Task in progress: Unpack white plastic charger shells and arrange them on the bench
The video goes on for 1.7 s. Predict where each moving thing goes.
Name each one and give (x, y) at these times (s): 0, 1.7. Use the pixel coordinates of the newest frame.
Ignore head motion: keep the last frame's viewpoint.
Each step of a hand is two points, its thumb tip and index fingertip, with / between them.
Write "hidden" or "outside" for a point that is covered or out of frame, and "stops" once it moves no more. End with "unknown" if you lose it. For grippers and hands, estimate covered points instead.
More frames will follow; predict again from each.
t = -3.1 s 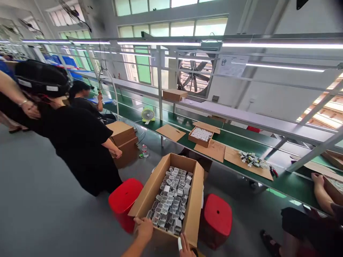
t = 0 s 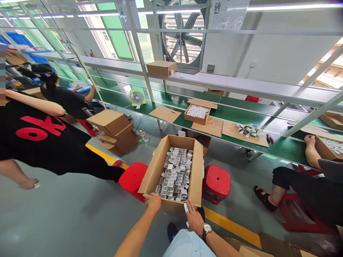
left hand: (156, 211)/(155, 196) (187, 202)/(186, 205)

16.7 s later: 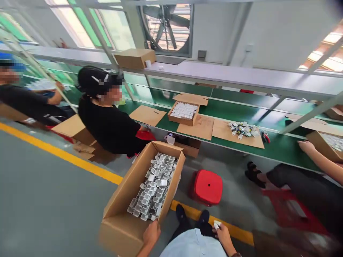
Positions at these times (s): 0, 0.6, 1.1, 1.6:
small white plastic charger shell: (217, 224) (196, 232) (173, 249) (159, 252)
left hand: (157, 227)/(159, 223) (145, 241)/(143, 238) (104, 245)/(104, 237) unknown
right hand: (209, 219)/(210, 222) (193, 230)/(194, 233) (170, 243)/(169, 247) (157, 245)/(157, 243)

